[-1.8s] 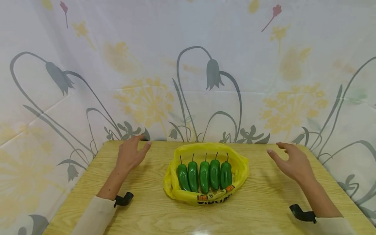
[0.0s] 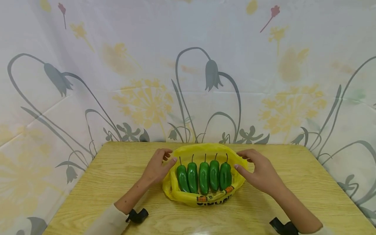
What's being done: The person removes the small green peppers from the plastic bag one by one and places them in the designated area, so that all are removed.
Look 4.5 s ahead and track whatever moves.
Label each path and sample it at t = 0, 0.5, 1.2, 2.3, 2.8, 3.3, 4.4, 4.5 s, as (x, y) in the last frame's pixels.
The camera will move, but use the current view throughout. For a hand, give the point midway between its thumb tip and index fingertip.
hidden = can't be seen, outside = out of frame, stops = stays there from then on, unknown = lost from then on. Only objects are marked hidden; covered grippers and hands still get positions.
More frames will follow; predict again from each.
right hand: (237, 159) (228, 165) (222, 166) (224, 173) (223, 168) (222, 168) (221, 163) (222, 161)

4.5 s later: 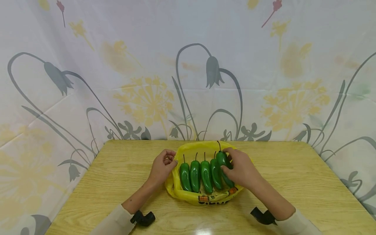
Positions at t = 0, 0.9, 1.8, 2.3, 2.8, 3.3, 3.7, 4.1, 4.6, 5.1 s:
small green pepper: (224, 168) (239, 157) (253, 152) (258, 153) (258, 155) (256, 158) (256, 159) (257, 159) stops
right hand: (223, 159) (238, 148) (252, 143) (256, 144) (258, 146) (257, 150) (257, 151) (258, 151) (258, 147) (250, 146)

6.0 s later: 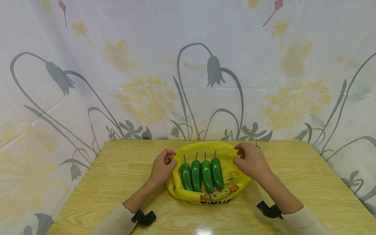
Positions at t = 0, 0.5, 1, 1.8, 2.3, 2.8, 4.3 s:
small green pepper: (217, 172) (217, 172) (217, 172) (217, 173) (217, 173) (217, 174) (234, 158)
right hand: (236, 153) (228, 159) (221, 166) (218, 169) (219, 171) (218, 171) (235, 154)

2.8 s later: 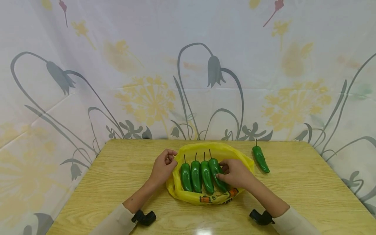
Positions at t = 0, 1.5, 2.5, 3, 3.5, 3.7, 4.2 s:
small green pepper: (217, 174) (234, 158) (251, 152) (259, 152) (266, 153) (267, 154) (270, 156)
right hand: (218, 171) (235, 154) (253, 147) (261, 147) (269, 148) (271, 149) (273, 151)

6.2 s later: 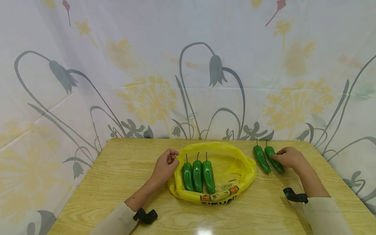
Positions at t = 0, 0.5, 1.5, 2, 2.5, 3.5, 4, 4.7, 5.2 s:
small green pepper: (209, 176) (209, 176) (209, 176) (209, 176) (209, 176) (209, 176) (209, 176) (211, 175) (217, 170)
right hand: (276, 155) (275, 149) (252, 147) (241, 150) (227, 157) (212, 170) (210, 168) (212, 169) (218, 163)

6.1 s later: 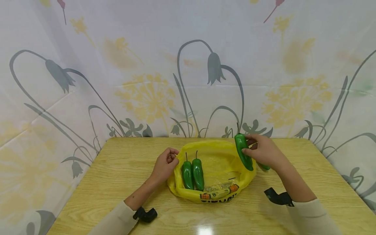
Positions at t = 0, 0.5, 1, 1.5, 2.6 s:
small green pepper: (243, 151) (254, 146) (263, 146) (269, 147) (281, 150)
right hand: (244, 144) (255, 140) (264, 140) (271, 141) (283, 143)

